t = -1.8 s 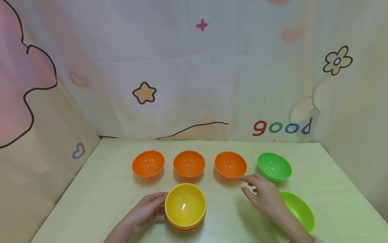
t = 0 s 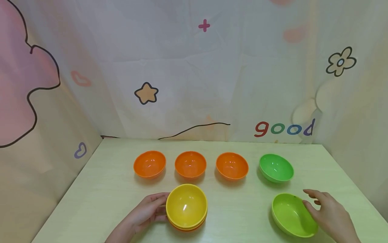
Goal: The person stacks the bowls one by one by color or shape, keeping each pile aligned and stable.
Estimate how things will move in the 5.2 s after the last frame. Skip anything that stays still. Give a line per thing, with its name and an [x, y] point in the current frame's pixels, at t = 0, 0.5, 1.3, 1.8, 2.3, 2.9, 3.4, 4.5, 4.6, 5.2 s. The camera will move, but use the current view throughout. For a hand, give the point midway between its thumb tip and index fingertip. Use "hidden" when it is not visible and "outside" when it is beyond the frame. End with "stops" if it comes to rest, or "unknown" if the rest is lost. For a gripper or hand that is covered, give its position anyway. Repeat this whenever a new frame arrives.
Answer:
lime green bowl: [294, 215] [294, 215] [294, 215] [293, 215] [294, 215] [292, 215] [285, 207] [256, 191] [253, 189] [234, 181]
right hand: [298, 192] [297, 195] [296, 197] [298, 200] [298, 200] [297, 198] [290, 191] [262, 176] [260, 175] [242, 167]

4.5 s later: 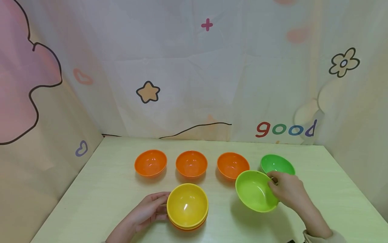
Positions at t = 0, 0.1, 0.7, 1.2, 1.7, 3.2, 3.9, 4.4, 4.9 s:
lime green bowl: [257, 191] [255, 190] [235, 181] [216, 181] [201, 187] [187, 201] stops
right hand: [264, 177] [261, 176] [244, 167] [225, 166] [211, 169] [197, 178] stops

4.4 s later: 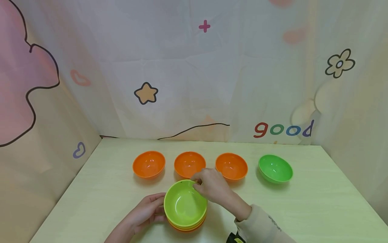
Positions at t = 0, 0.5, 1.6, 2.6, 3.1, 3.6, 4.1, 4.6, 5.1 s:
right hand: [194, 180] [194, 180] [193, 180] [194, 180] [192, 179] [195, 173] [201, 173] [201, 181] [201, 184]

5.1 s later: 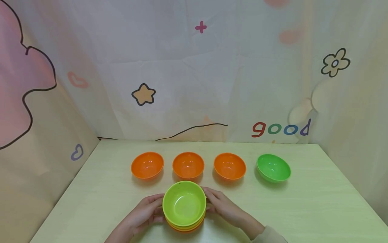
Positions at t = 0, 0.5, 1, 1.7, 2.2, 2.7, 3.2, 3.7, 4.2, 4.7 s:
left hand: [173, 191] [173, 192] [173, 191] [155, 181] [140, 175] [133, 168] [135, 161] [139, 158] stops

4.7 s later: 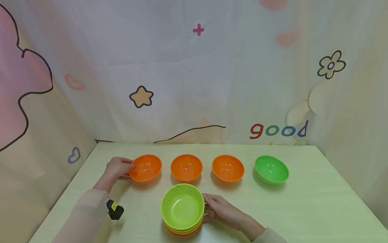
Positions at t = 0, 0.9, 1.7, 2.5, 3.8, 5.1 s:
orange bowl: [145, 168] [145, 168] [143, 169] [143, 170] [154, 173] [180, 196]
left hand: [139, 163] [138, 164] [136, 164] [137, 161] [150, 159] [174, 176]

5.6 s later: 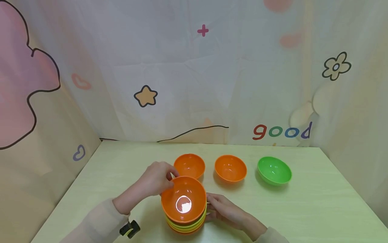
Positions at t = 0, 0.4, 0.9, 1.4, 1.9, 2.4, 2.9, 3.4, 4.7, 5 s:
left hand: [179, 179] [179, 181] [179, 181] [180, 182] [180, 182] [180, 182] [180, 183] [180, 182] [177, 158] [176, 157]

